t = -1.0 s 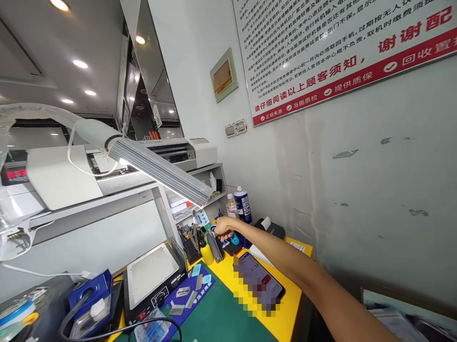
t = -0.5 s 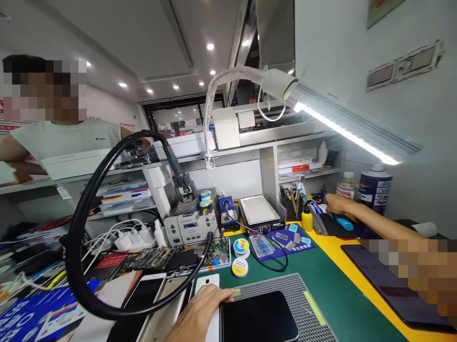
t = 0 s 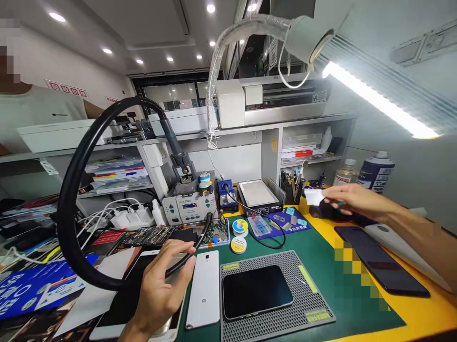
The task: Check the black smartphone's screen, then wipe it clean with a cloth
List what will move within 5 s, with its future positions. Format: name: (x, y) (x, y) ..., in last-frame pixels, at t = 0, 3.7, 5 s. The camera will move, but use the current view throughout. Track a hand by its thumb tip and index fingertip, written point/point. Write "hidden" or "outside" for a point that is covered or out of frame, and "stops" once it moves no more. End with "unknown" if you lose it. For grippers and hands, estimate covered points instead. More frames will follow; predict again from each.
small white cloth: hidden (294, 305) (279, 294)
left hand: (190, 260)/(192, 247) (220, 336)/(226, 296) (221, 317)/(227, 270)

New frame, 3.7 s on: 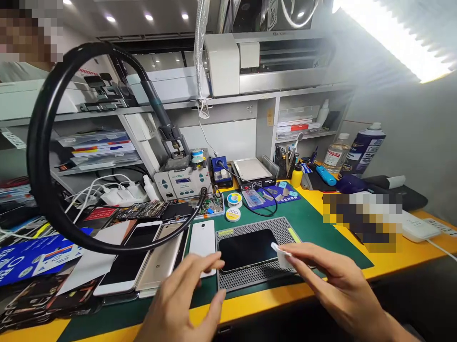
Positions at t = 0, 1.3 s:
small white cloth: (283, 256) (270, 250)
left hand: (216, 283)/(221, 253) (217, 272)/(222, 235)
right hand: (289, 264)/(277, 256) (280, 259)/(273, 265)

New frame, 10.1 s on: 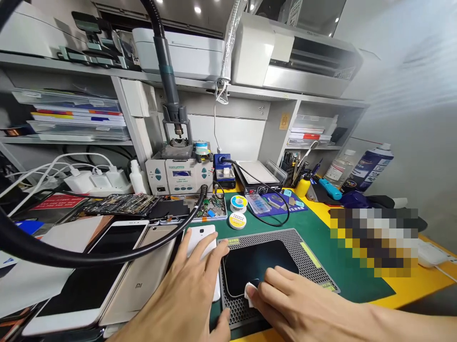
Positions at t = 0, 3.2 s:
small white cloth: (250, 293) (229, 254)
left hand: (217, 302)/(227, 248) (215, 268)/(218, 229)
right hand: (267, 309)/(247, 291) (248, 258)/(241, 260)

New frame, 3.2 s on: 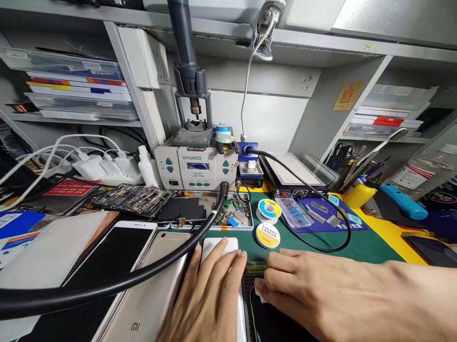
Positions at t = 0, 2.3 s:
small white cloth: (260, 294) outside
left hand: (239, 310)/(245, 256) (236, 339)/(253, 279)
right hand: (292, 311)/(280, 311) outside

